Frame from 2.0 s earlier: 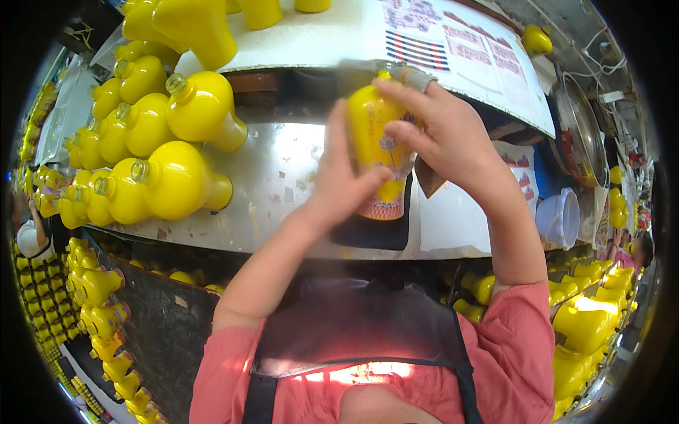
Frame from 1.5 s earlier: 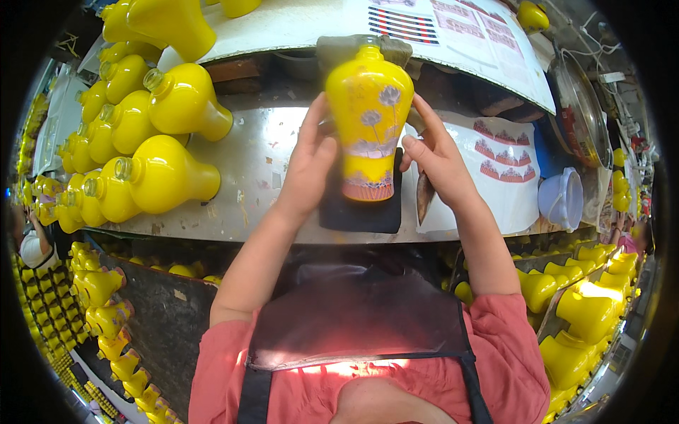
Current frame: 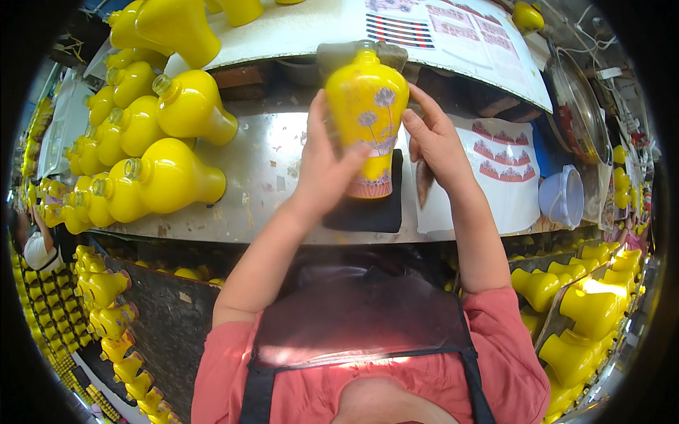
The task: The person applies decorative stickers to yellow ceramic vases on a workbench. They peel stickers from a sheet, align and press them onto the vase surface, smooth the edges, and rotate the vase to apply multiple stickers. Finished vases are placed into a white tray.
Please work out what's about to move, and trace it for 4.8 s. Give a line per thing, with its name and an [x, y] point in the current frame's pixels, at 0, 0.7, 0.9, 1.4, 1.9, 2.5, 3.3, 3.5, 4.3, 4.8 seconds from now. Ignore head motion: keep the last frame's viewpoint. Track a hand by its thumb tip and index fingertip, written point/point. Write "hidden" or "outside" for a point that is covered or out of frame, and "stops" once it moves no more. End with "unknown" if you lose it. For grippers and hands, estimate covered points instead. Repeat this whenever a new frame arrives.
flat brown scraper card: [423, 182] [408, 206] [412, 206] [416, 206] [406, 209] [404, 210] [421, 201] [419, 199] [408, 173] [408, 174]
left hand: [365, 148]/[319, 94] [359, 141]/[323, 96] [345, 136]/[322, 95] [349, 145]/[323, 99] [348, 138]/[323, 101] [354, 143]/[326, 96] [335, 132]/[327, 97] [346, 140]/[326, 98] [376, 144]/[354, 86] [378, 145]/[351, 85]
right hand: [394, 118]/[403, 88] [384, 144]/[400, 101] [391, 141]/[402, 102] [394, 143]/[405, 101] [391, 142]/[403, 101] [384, 143]/[402, 100] [408, 128]/[408, 103] [409, 128]/[415, 96] [381, 111]/[398, 72] [383, 112]/[398, 72]

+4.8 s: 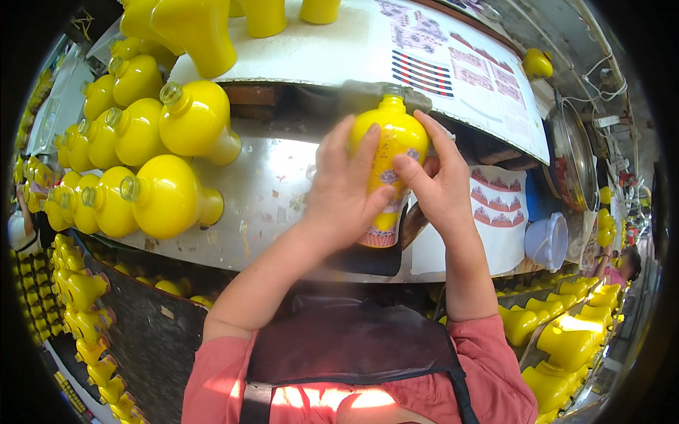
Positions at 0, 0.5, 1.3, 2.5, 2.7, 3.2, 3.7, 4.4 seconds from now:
flat brown scraper card: [414, 223] [434, 215] [443, 163] [422, 215] [403, 233] [396, 240] [413, 227] [400, 239]
left hand: [386, 189]/[372, 128] [389, 191]/[359, 124] [387, 188]/[362, 122] [365, 151]/[339, 113] [375, 176]/[337, 119] [366, 178]/[337, 123] [392, 192]/[339, 122] [366, 189]/[339, 137]
right hand: [399, 160]/[417, 118] [400, 168]/[388, 129] [449, 145]/[442, 133] [418, 199]/[417, 182] [397, 185]/[417, 147] [377, 192]/[422, 139] [402, 178]/[423, 132] [391, 183]/[422, 140]

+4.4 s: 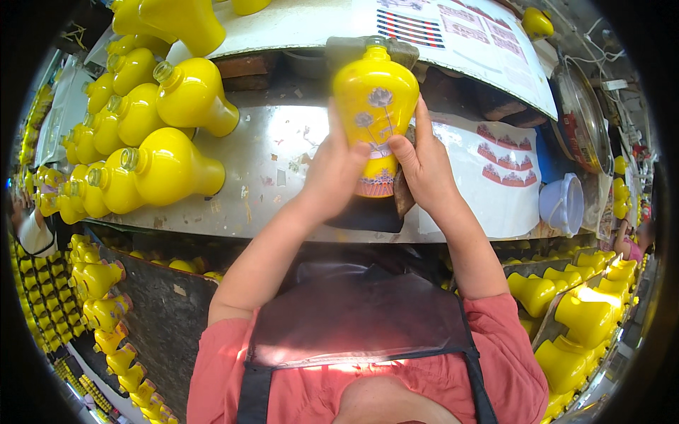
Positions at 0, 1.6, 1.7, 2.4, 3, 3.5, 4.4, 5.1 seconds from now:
flat brown scraper card: [403, 195] [411, 175] [411, 174] [413, 176] [411, 171] [421, 144] [431, 190] [393, 154]
left hand: [362, 143]/[332, 97] [353, 66]/[362, 61] [356, 66]/[362, 61] [357, 67]/[366, 67] [360, 69]/[365, 67] [394, 127]/[346, 71] [358, 148]/[339, 104] [379, 193]/[351, 118]
right hand: [387, 136]/[418, 94] [383, 125]/[412, 75] [384, 126]/[411, 76] [383, 128]/[413, 77] [383, 118]/[413, 78] [384, 86]/[410, 70] [409, 140]/[419, 102] [415, 163]/[417, 168]

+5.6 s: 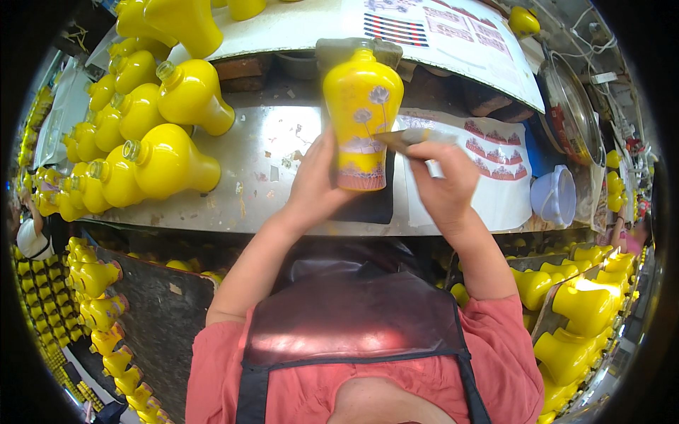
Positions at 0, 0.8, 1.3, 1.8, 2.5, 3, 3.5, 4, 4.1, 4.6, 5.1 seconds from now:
flat brown scraper card: [393, 141] [372, 165] [395, 104] [385, 131] [389, 115] [413, 75] [416, 102] [386, 63] [396, 48] [379, 41] [373, 122]
left hand: [372, 185]/[343, 116] [365, 175]/[336, 119] [365, 142]/[323, 91] [339, 118]/[351, 104] [377, 148]/[327, 87] [363, 112]/[320, 80] [363, 117]/[339, 74] [364, 81]/[346, 65] [354, 76]/[347, 63] [366, 73]/[351, 63] [333, 60]/[352, 60]
right hand: [415, 155]/[413, 152] [369, 206]/[346, 188] [408, 111]/[410, 86] [392, 136]/[397, 116] [389, 119]/[402, 100] [412, 75]/[430, 58] [414, 105]/[436, 91] [396, 58]/[399, 41] [403, 45]/[405, 31] [386, 41]/[384, 32] [392, 146]/[384, 133]

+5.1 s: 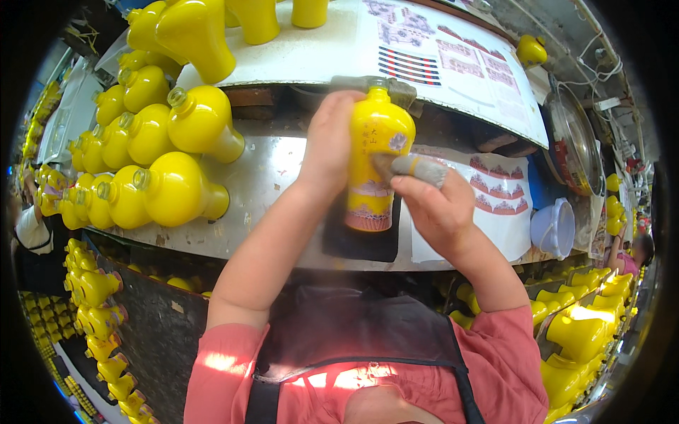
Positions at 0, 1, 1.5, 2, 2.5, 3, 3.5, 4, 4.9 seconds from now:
yellow vase with flower decals: [375, 155] [386, 173] [383, 165] [378, 159] stops
flat brown scraper card: [384, 166] [420, 222] [418, 197] [419, 172] [421, 106] [376, 180] [382, 202] [395, 202] [405, 178]
left hand: [346, 97]/[365, 97] [375, 147]/[371, 128] [367, 117]/[369, 107] [386, 154]/[365, 104] [384, 165]/[349, 110] [324, 122]/[354, 109] [358, 128]/[351, 102] [358, 143]/[330, 105] [380, 187]/[326, 128]
right hand: [401, 190]/[394, 179] [401, 175]/[410, 121] [399, 144]/[402, 114] [381, 134]/[400, 109] [429, 88]/[426, 84] [366, 231]/[363, 220] [402, 210]/[389, 198] [410, 206]/[404, 204] [405, 181]/[427, 161]

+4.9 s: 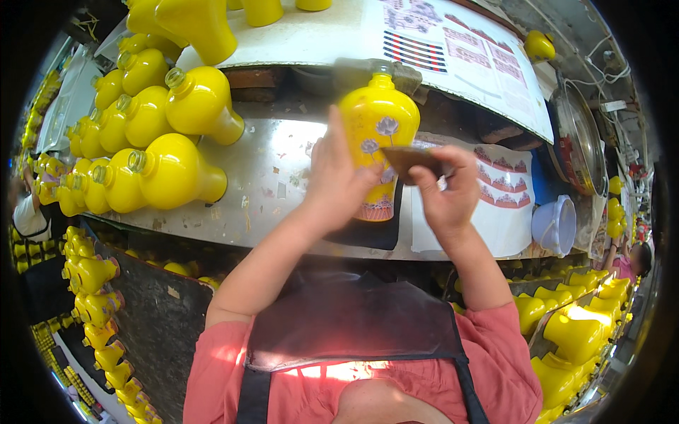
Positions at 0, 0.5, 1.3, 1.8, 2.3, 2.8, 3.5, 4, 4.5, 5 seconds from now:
flat brown scraper card: [407, 163] [401, 127] [393, 136] [426, 214] [420, 189] [395, 78] [452, 192] [438, 132] [436, 128] [447, 108]
left hand: [382, 173]/[328, 110] [384, 178]/[333, 114] [375, 209]/[352, 148] [371, 215]/[343, 135] [391, 157]/[344, 100] [385, 109]/[357, 84] [336, 84]/[355, 79] [323, 126]/[329, 107] [327, 158]/[330, 131] [399, 198]/[413, 195]
right hand: [407, 167]/[432, 147] [408, 127]/[418, 104] [413, 153]/[411, 149] [425, 167]/[421, 147] [424, 141]/[422, 123] [405, 75]/[407, 60] [464, 142]/[454, 145] [439, 85]/[432, 76] [429, 94]/[429, 84] [440, 90]/[444, 89]

